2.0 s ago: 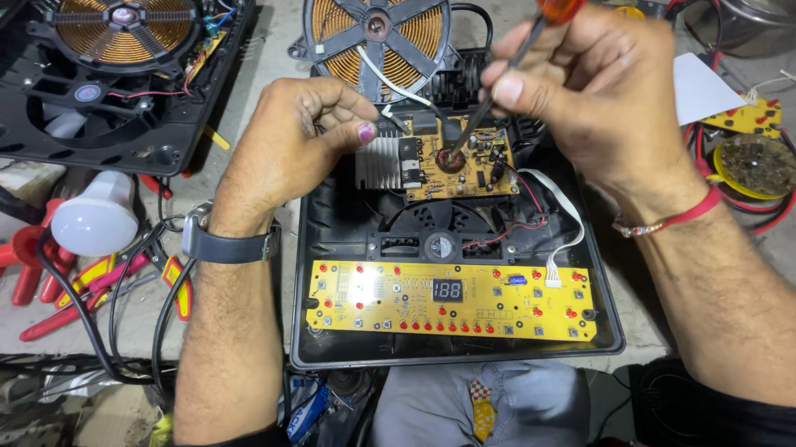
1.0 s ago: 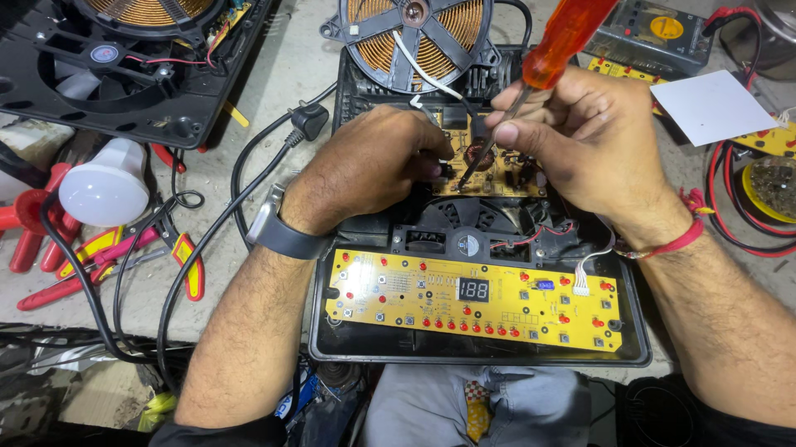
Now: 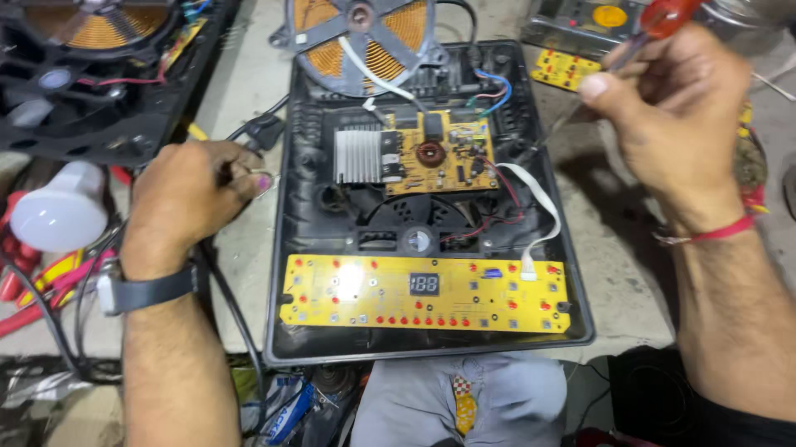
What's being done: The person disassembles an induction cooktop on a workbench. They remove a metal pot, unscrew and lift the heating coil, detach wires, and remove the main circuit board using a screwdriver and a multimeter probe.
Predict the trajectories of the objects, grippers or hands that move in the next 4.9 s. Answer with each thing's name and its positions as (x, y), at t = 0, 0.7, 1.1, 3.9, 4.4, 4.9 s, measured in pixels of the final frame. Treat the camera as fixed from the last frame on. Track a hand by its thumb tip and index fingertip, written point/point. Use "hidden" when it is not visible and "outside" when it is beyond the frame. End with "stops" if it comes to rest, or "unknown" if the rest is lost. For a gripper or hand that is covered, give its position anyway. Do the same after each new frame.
red-handled screwdriver: (639, 42) (558, 96) (553, 97) (560, 80) (626, 40) outside
left hand: (258, 183)/(255, 168) (326, 120)/(323, 96) (439, 101)/(438, 78) unknown
right hand: (587, 82)/(615, 69) (518, 133)/(539, 118) (519, 135)/(536, 120) (532, 120)/(532, 98) (574, 94)/(578, 61) outside

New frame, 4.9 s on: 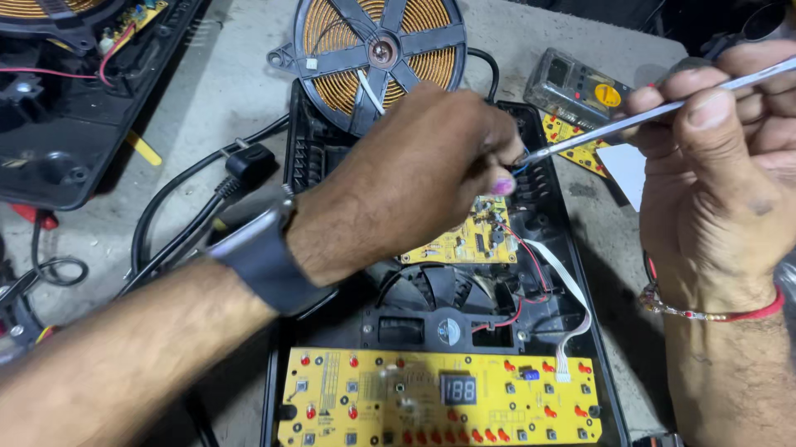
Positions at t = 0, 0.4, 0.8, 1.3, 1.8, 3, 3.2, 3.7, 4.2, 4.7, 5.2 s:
red-handled screwdriver: (734, 84) (631, 83) (622, 92) (577, 60) (562, 81) (563, 81) (580, 71) (589, 69) (615, 56) (586, 77) (654, 61)
left hand: (510, 172)/(510, 156) (301, 242)/(290, 223) (214, 296)/(245, 272) (298, 181)/(311, 145) unknown
right hand: (692, 111)/(717, 93) (573, 114)/(587, 108) (565, 124)/(576, 115) (539, 115)/(546, 111) (533, 117)/(527, 117) (534, 101)/(549, 89) (542, 104)/(538, 87) (549, 108)/(553, 91) (574, 94)/(581, 73) (553, 110)/(561, 90) (596, 95)/(610, 72)

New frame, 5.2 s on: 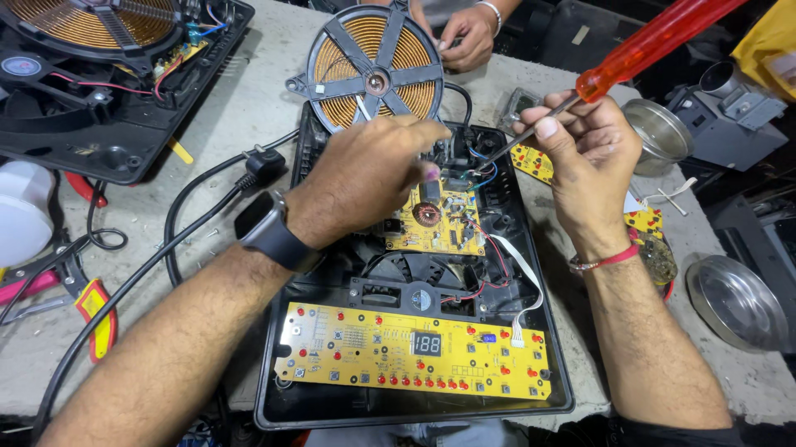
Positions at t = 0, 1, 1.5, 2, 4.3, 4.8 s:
red-handled screwdriver: (585, 92) (456, 84) (446, 84) (422, 72) (446, 71) (657, 63)
left hand: (434, 176)/(443, 136) (250, 248)/(254, 238) (256, 229)/(247, 215) (421, 7)/outside unknown
right hand: (543, 118)/(553, 101) (431, 110)/(444, 98) (419, 115)/(432, 100) (397, 116)/(408, 116) (418, 111)/(418, 87) (558, 89)/(570, 61)

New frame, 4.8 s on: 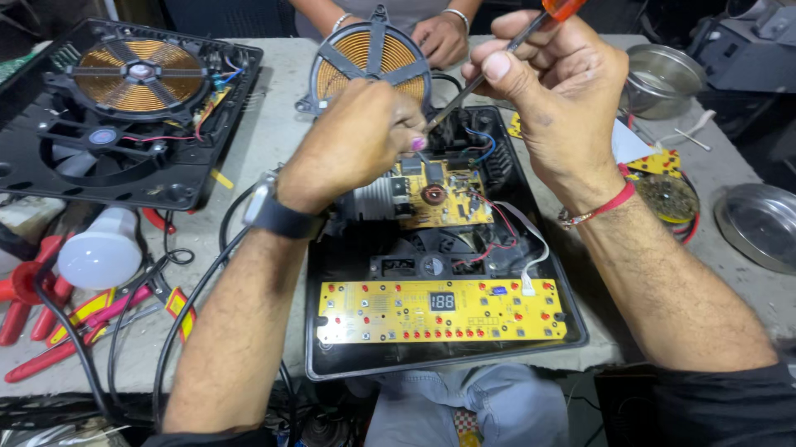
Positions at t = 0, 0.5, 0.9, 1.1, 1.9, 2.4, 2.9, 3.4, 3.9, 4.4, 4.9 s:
red-handled screwdriver: (550, 12) (597, 203) (573, 193) (576, 192) (586, 188) stops
white ribbon cable: (539, 237) (539, 237) (539, 237) (539, 237) (543, 257) (546, 252) (542, 262) stops
left hand: (413, 141)/(411, 137) (267, 245)/(265, 240) (366, 214)/(370, 174) (375, 219)/(376, 184) (373, 221)/(377, 181) (373, 223)/(377, 189) (372, 221)/(376, 191) (372, 219)/(377, 179) (372, 220)/(376, 191) (372, 223)/(375, 177) (373, 222)/(379, 174)
right hand: (497, 52)/(506, 25) (595, 209)/(607, 212) (557, 199)/(569, 191) (499, 189)/(510, 180) (465, 190)/(474, 182) (470, 172)/(476, 167) (500, 212)/(495, 200) (496, 205)/(495, 196) (505, 212)/(484, 201) (507, 211)/(479, 207) (503, 212)/(478, 205)

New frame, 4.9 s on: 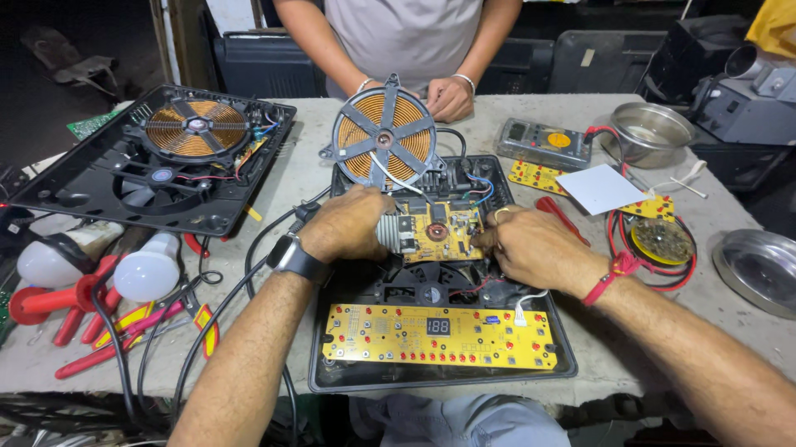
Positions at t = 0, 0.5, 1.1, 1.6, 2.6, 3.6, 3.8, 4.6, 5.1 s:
main circuit board with heatsink: (430, 231) (433, 208) (424, 168) (426, 172) (422, 175) (412, 173) stops
thin wooden matchstick: (688, 187) (688, 187) (688, 187) (688, 187) (688, 187) (688, 187) (688, 187) (683, 182) (740, 212)
white ribbon cable: (537, 294) (554, 286) (548, 281) stops
red and black fan wire: (500, 279) (518, 271) stops
left hand: (382, 256)/(390, 215) (383, 214)/(383, 194) (379, 146)/(382, 165) (384, 151)/(380, 168) (381, 160)/(371, 160) (373, 155)/(373, 150) (373, 155)/(371, 152) (368, 160)/(367, 151) (366, 158)/(367, 150)
right hand: (502, 251)/(479, 244) (542, 236)/(536, 231) (524, 231)/(534, 242) (525, 231)/(527, 216) (535, 221)/(538, 205) (782, 386)/(769, 398) (688, 317)/(700, 319) (689, 179)/(698, 174) (723, 225)/(724, 203)

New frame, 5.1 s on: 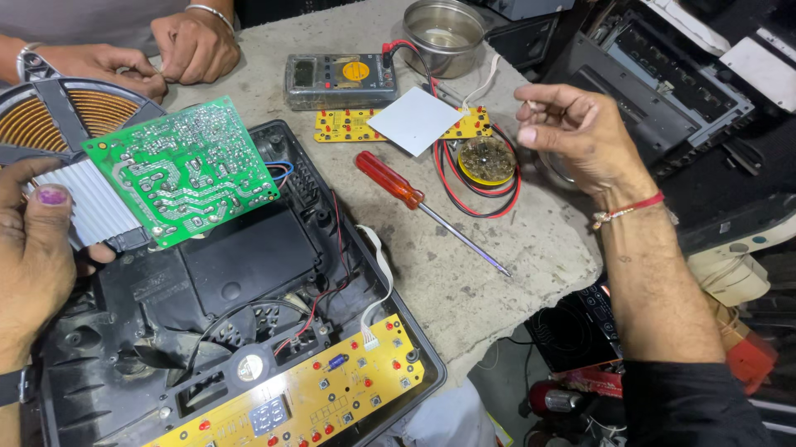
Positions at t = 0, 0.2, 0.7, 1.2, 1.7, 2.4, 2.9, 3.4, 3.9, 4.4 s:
thin wooden matchstick: (535, 107) (525, 97) (504, 124) (503, 126) (504, 123) (326, 93) (292, 123) (295, 128) stops
left hand: (55, 185)/(62, 166) (52, 183)/(65, 167) (55, 186)/(64, 167) (53, 185)/(62, 168) (59, 187)/(60, 167) (67, 181)/(59, 150) (62, 175)/(67, 154) (60, 175)/(71, 155) stops
right hand: (525, 125)/(521, 101) (514, 107)/(512, 101) (502, 125)/(510, 117) (499, 130)/(502, 123) (501, 132)/(508, 122) (326, 89)/(329, 79) (292, 120)/(293, 112) (290, 129)/(291, 117) stops

